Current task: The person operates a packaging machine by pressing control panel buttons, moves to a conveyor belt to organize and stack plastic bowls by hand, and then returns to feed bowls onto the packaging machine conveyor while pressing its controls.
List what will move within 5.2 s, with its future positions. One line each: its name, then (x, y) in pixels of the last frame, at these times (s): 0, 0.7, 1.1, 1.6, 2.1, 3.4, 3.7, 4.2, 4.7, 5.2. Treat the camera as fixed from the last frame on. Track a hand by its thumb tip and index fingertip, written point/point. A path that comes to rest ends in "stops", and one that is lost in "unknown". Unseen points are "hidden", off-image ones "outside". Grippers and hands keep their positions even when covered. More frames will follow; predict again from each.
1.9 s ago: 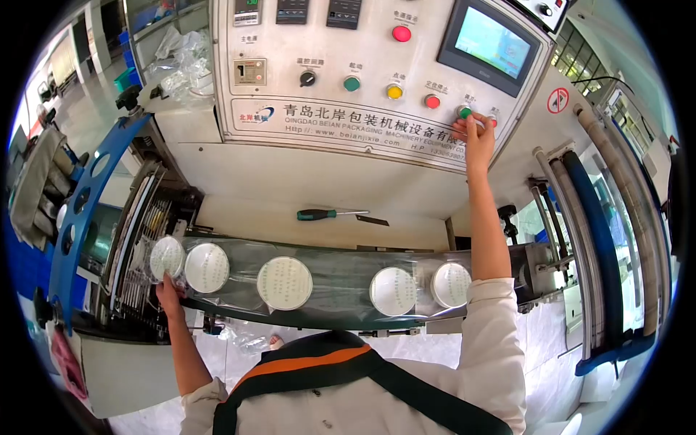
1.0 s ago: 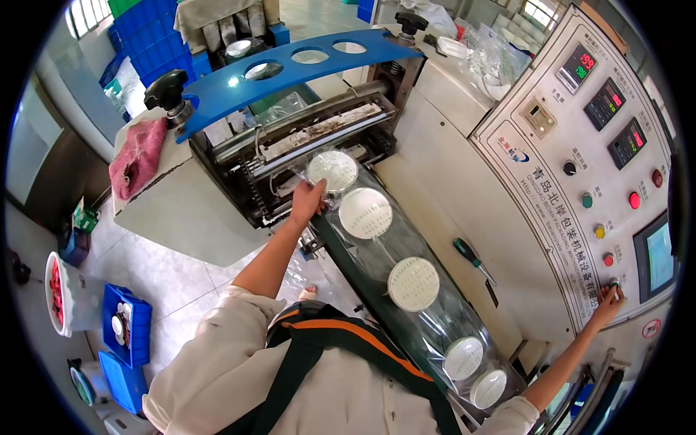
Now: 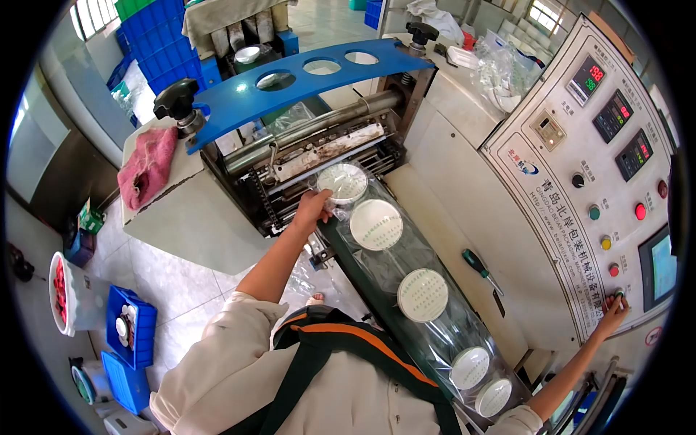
white bowl wrapped in clear film: (341, 183) (340, 180) (338, 175) (330, 167) (322, 161) (285, 103) stops
left hand: (329, 191)/(332, 200) (325, 190)/(322, 207) (325, 181)/(319, 200) (316, 176)/(320, 186) (310, 179)/(309, 194) (367, 252)/(365, 230) (362, 242)/(359, 221) (348, 223)/(349, 209) stops
right hand: (618, 298)/(620, 297) (619, 297)/(620, 296) (618, 297)/(620, 295) (619, 296)/(620, 295) (598, 284)/(597, 281) (606, 244)/(609, 243) (606, 245)/(609, 244) (601, 276)/(601, 275) (619, 296)/(619, 297) (619, 295)/(619, 296)

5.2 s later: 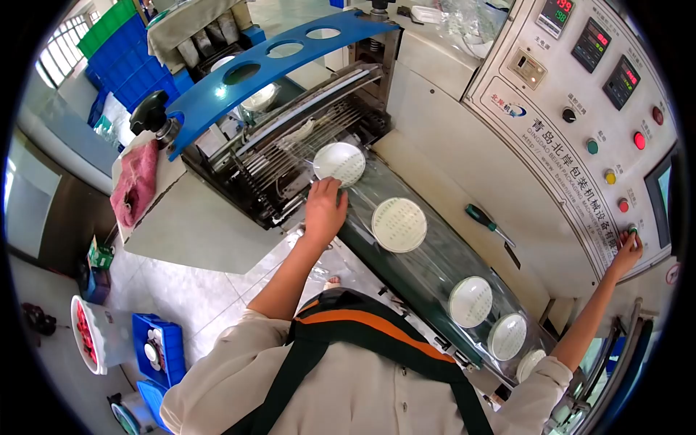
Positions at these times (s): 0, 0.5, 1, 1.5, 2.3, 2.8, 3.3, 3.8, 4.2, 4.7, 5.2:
left hand: (343, 194)/(340, 183) (408, 288)/(413, 279) (423, 313)/(420, 310) (419, 314)/(418, 310) (411, 309)/(414, 307) (402, 315)/(402, 311) (412, 327)/(412, 319) (403, 325)/(391, 317) (310, 296)/(300, 296) (319, 295)/(315, 300) (321, 298)/(318, 303)
right hand: (632, 233)/(633, 234) (632, 233)/(632, 234) (633, 232)/(633, 234) (632, 232)/(627, 230) (568, 176)/(576, 168) (629, 243)/(637, 243) (630, 232)/(631, 233) stops

